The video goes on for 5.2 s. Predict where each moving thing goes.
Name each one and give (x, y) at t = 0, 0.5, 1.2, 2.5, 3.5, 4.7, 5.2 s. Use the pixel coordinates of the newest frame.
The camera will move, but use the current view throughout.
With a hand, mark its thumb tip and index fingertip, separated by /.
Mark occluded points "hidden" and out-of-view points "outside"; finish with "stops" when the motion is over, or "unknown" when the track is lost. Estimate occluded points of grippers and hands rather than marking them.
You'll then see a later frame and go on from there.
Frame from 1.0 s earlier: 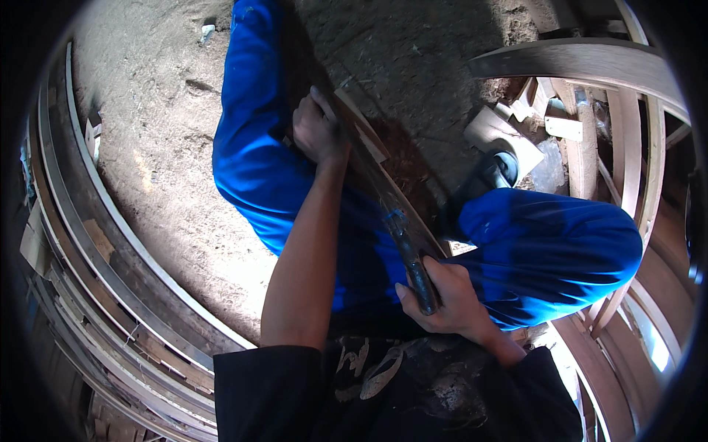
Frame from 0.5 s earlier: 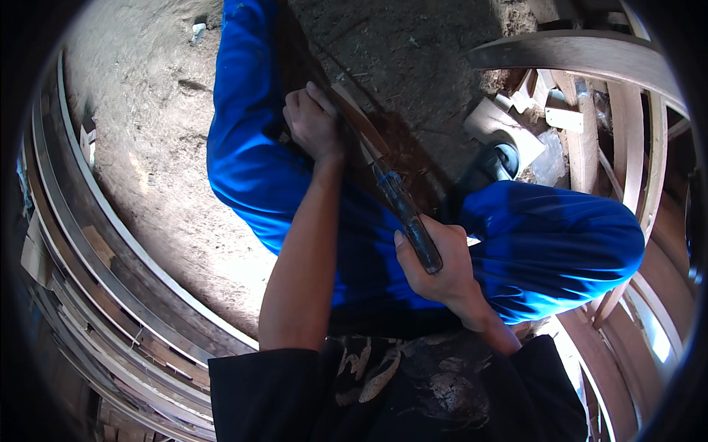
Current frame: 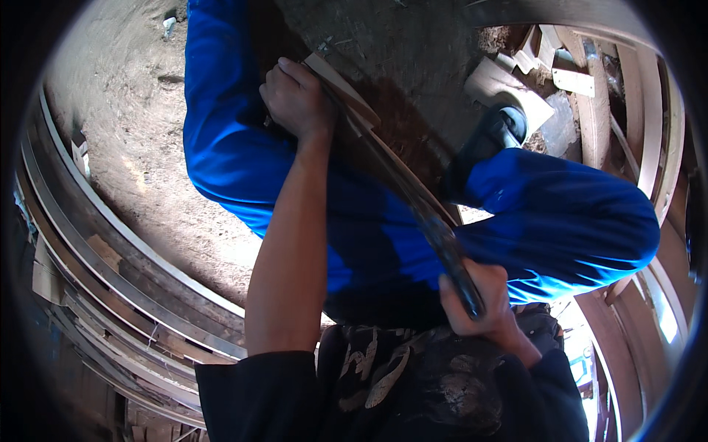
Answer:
hand saw with dark handle: (412, 199) (426, 194) (427, 210) (461, 232) (427, 206) (455, 231) (465, 238)
left hand: (289, 58)/(296, 71) (279, 56)/(294, 70) (273, 58)/(288, 70) (274, 58)/(293, 72) (271, 62)/(289, 74) (273, 59)/(288, 72) (276, 59)/(293, 73)
right hand: (440, 279)/(448, 279) (462, 283)/(468, 285) (456, 288)/(465, 290) (481, 300)/(482, 290) (461, 299)/(463, 301) (490, 317)/(492, 318) (499, 321)/(502, 317)

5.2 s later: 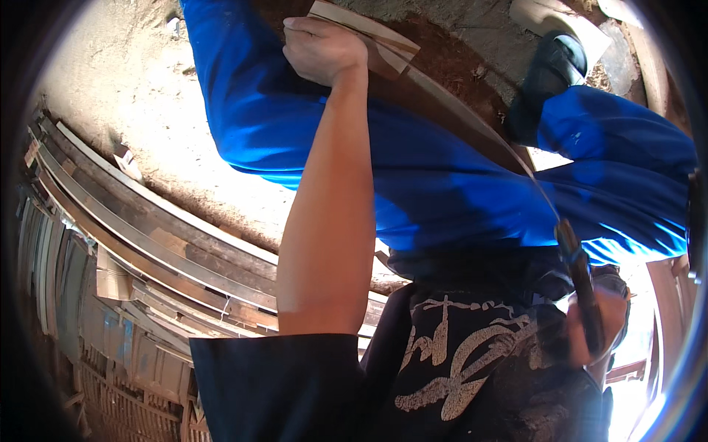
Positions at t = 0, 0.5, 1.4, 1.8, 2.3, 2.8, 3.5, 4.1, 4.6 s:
hand saw with dark handle: (537, 186) (518, 168) (439, 101) (467, 122) (461, 114) (509, 181) (464, 129) (504, 174) (496, 186)
left hand: (288, 20)/(314, 30) (289, 18)/(315, 29) (285, 19)/(314, 33) (286, 17)/(310, 29) (285, 20)/(307, 33) (280, 18)/(306, 31) (274, 30)/(295, 38) (279, 27)/(298, 38) (307, 18)/(314, 29)
right hand: (574, 288)/(577, 283) (553, 258)/(552, 255) (492, 201)/(496, 199) (515, 213)/(521, 211) (537, 235)/(535, 236) (559, 282)/(564, 278) (522, 226)/(519, 222) (546, 273)/(545, 271) (544, 293)/(545, 293)

